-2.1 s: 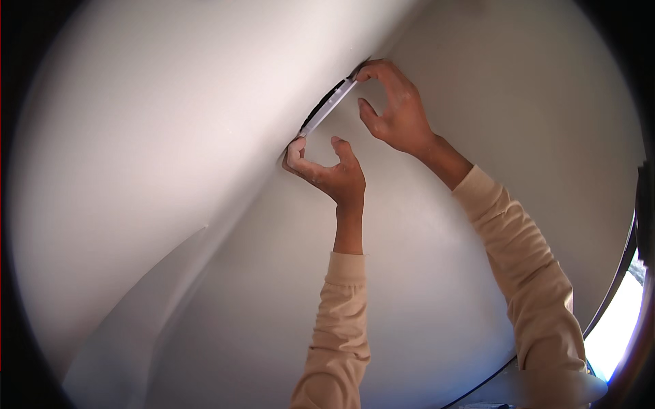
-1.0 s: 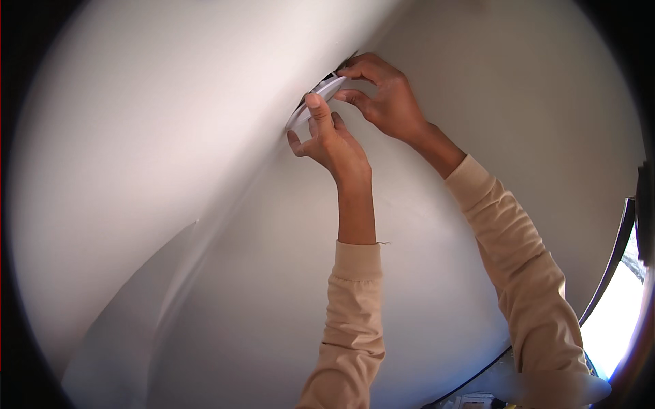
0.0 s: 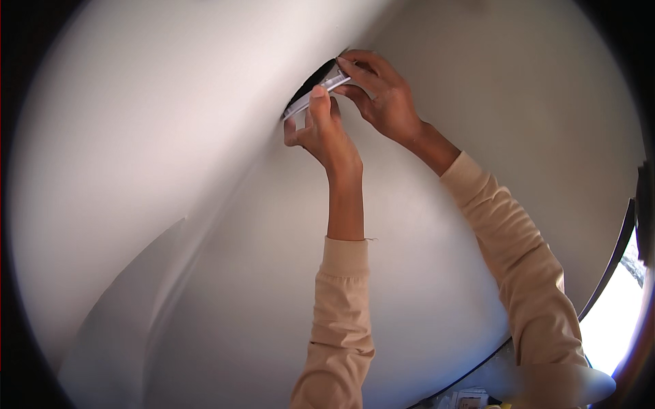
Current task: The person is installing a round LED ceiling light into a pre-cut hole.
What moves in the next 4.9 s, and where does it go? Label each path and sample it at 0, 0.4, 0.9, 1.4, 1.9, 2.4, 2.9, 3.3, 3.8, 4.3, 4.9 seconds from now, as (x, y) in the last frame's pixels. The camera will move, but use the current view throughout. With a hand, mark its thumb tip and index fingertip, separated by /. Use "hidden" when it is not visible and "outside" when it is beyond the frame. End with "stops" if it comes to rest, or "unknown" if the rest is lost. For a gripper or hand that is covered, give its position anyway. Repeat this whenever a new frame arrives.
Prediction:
round white LED ceiling light: (317, 97) (318, 104) (317, 97) (314, 99) (313, 93) (332, 95) (366, 156) (389, 203) (422, 316) (449, 404) outside
left hand: (317, 87)/(294, 115) (317, 97)/(295, 121) (317, 86)/(292, 110) (312, 90)/(286, 117) (316, 84)/(289, 107) (305, 108)/(295, 91) (320, 170)/(321, 153) (333, 213)/(345, 207) (405, 330)/(429, 334) (444, 408)/outside outside
right hand: (340, 88)/(340, 64) (345, 94)/(338, 72) (344, 91)/(335, 62) (338, 91)/(334, 60) (346, 85)/(343, 65) (363, 98)/(353, 87) (388, 142)/(376, 131) (409, 179)/(388, 171) (433, 304)/(416, 303) (501, 312)/(490, 308) (549, 262)/(542, 259)

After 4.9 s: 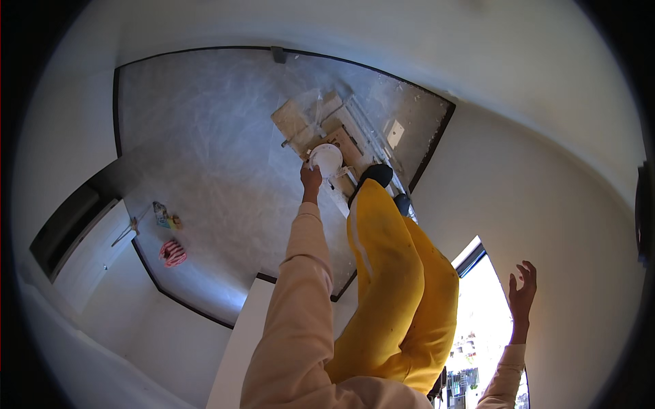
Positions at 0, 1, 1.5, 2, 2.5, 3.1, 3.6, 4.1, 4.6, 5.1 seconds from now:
round white LED ceiling light: (325, 161) (339, 158) stops
left hand: (318, 164)/(311, 155) (244, 54)/(236, 36) (347, 127)/(343, 100) (354, 262)/(355, 244) outside outside outside outside outside outside/(377, 406)
right hand: (513, 277)/(517, 267) (501, 375)/(498, 362) (525, 377)/(526, 365) (540, 358)/(538, 347) (545, 356)/(540, 346) (535, 371)/(530, 361) (512, 361)/(506, 354) outside outside outside

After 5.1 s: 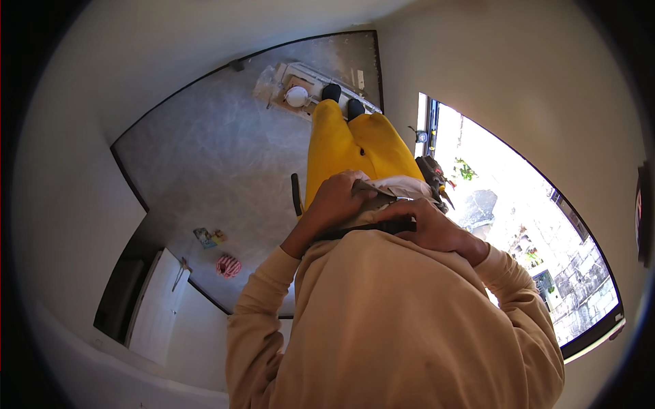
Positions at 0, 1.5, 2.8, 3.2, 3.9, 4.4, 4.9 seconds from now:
left hand: (374, 195)/(362, 178) (378, 198)/(373, 189) (380, 194)/(376, 191) (380, 194)/(378, 191) (380, 202)/(381, 195) (384, 202)/(386, 197) (329, 141)/(325, 130)
right hand: (394, 242)/(375, 221) (395, 200)/(392, 187) (388, 197)/(389, 182) (389, 197)/(388, 183) (390, 197)/(390, 186) (393, 197)/(391, 184) (427, 163)/(423, 139)

